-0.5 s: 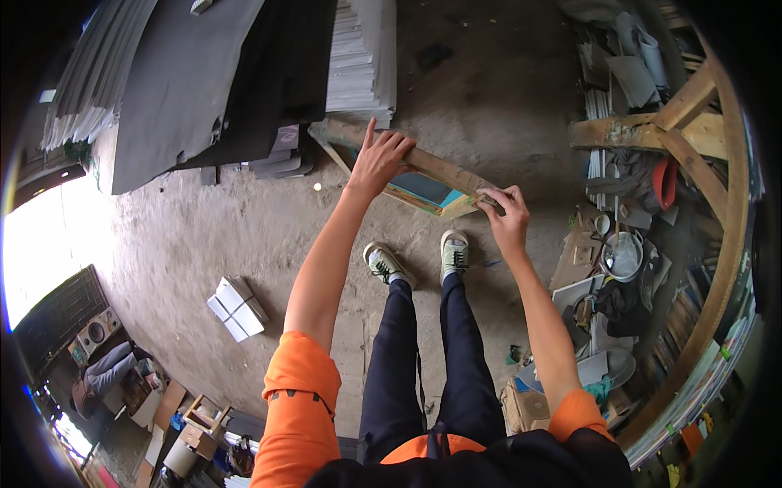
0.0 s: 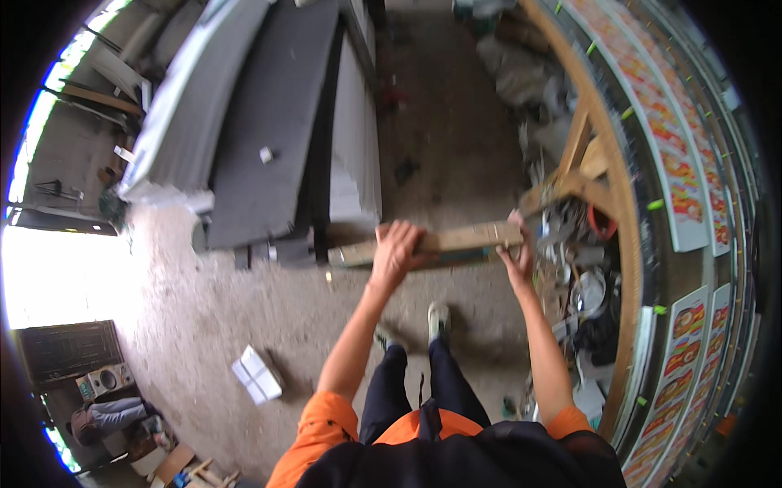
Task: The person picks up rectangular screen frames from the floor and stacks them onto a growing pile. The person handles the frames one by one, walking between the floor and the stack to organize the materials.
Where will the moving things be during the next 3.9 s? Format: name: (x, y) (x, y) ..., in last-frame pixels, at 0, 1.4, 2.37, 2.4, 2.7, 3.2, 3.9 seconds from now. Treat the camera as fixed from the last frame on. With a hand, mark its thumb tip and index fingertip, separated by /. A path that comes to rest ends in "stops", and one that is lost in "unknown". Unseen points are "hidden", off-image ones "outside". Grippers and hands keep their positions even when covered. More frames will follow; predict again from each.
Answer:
wooden screen frame with teal mesh: (434, 249) outside outside outside outside outside outside
left hand: (432, 256)/(424, 232) outside outside outside outside outside outside
right hand: (499, 245)/(518, 216) outside outside outside outside outside outside

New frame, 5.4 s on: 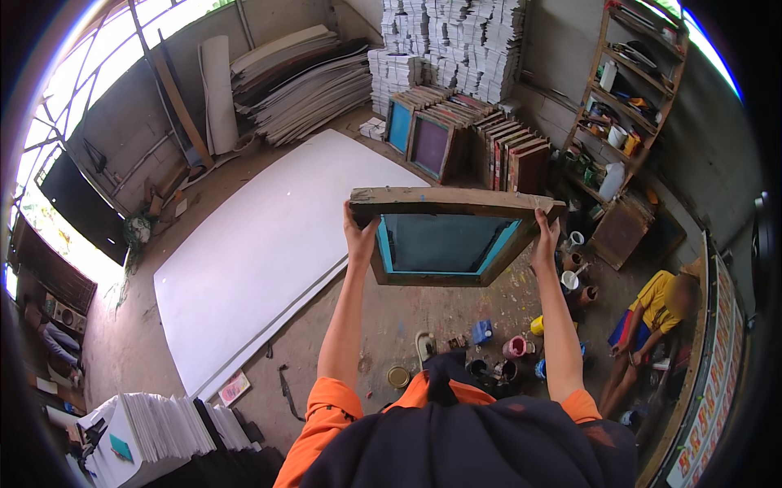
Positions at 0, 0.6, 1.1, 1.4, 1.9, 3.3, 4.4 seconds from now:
wooden screen frame with teal mesh: (446, 238) (471, 148) (512, 125) (534, 130) (547, 143) (539, 168) (540, 151)
left hand: (378, 218)/(361, 198) (431, 133)/(424, 122) (481, 103)/(477, 103) (506, 110)/(500, 107) (524, 137)/(516, 132) (523, 172)/(515, 168) (519, 171)/(506, 165)
right hand: (541, 211)/(544, 203) (529, 139)/(536, 142) (560, 122)/(573, 129) (575, 131)/(583, 138) (575, 142)/(579, 141) (555, 163)/(555, 159) (561, 139)/(562, 134)

